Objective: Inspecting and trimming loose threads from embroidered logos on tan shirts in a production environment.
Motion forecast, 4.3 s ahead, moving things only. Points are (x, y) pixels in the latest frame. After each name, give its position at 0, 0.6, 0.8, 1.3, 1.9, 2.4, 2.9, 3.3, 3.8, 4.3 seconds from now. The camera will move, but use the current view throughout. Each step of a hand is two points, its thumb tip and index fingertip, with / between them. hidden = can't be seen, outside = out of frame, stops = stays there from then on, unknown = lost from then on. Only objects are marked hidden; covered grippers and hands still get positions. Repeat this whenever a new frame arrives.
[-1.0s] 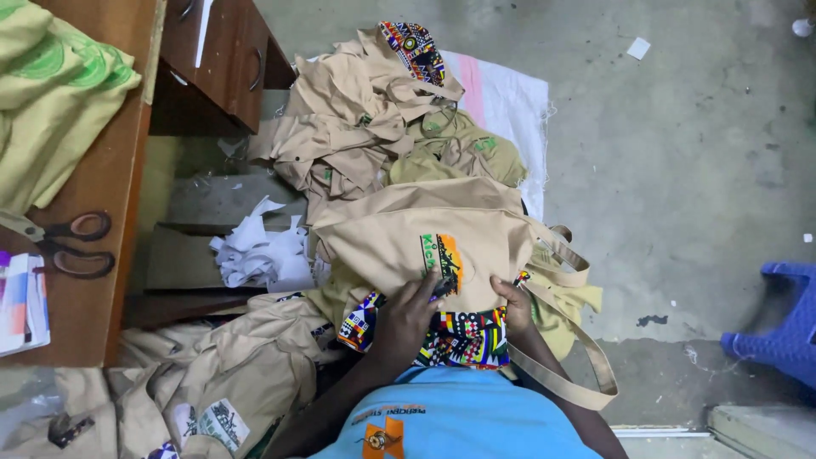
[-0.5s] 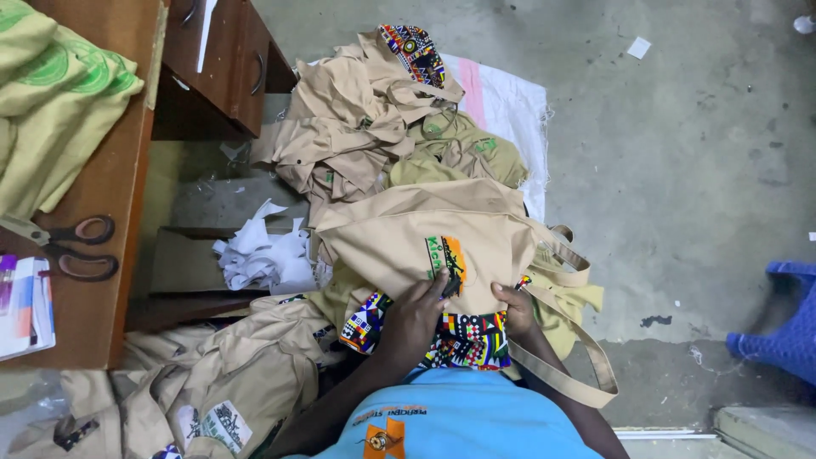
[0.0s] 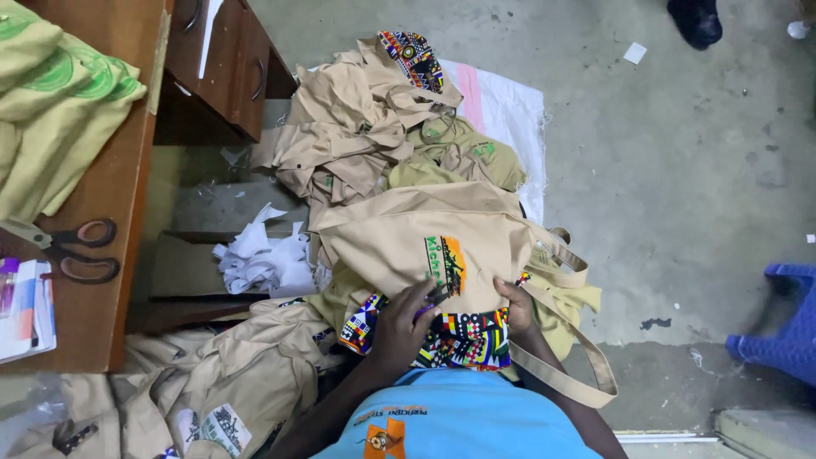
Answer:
small dark thread snips: (436, 296) (442, 300) (443, 304) (445, 302) (428, 283) (425, 280) (429, 282) (425, 284) (429, 283) (428, 277)
left hand: (438, 307)/(435, 275) (447, 307)/(449, 288) (445, 310)/(445, 287) (446, 312)/(447, 290) (436, 294)/(441, 270) (433, 284)/(428, 262) (437, 284)/(437, 268) (433, 288)/(430, 268) (435, 288)/(434, 270) (433, 284)/(436, 273)
right hand: (497, 277)/(477, 272) (491, 278)/(471, 274) (491, 282)/(474, 276) (495, 287)/(472, 278) (500, 286)/(481, 277) (472, 281)/(467, 281) (484, 277)/(473, 280) (461, 275)/(456, 292) (477, 269)/(467, 277) (479, 272)/(471, 279)

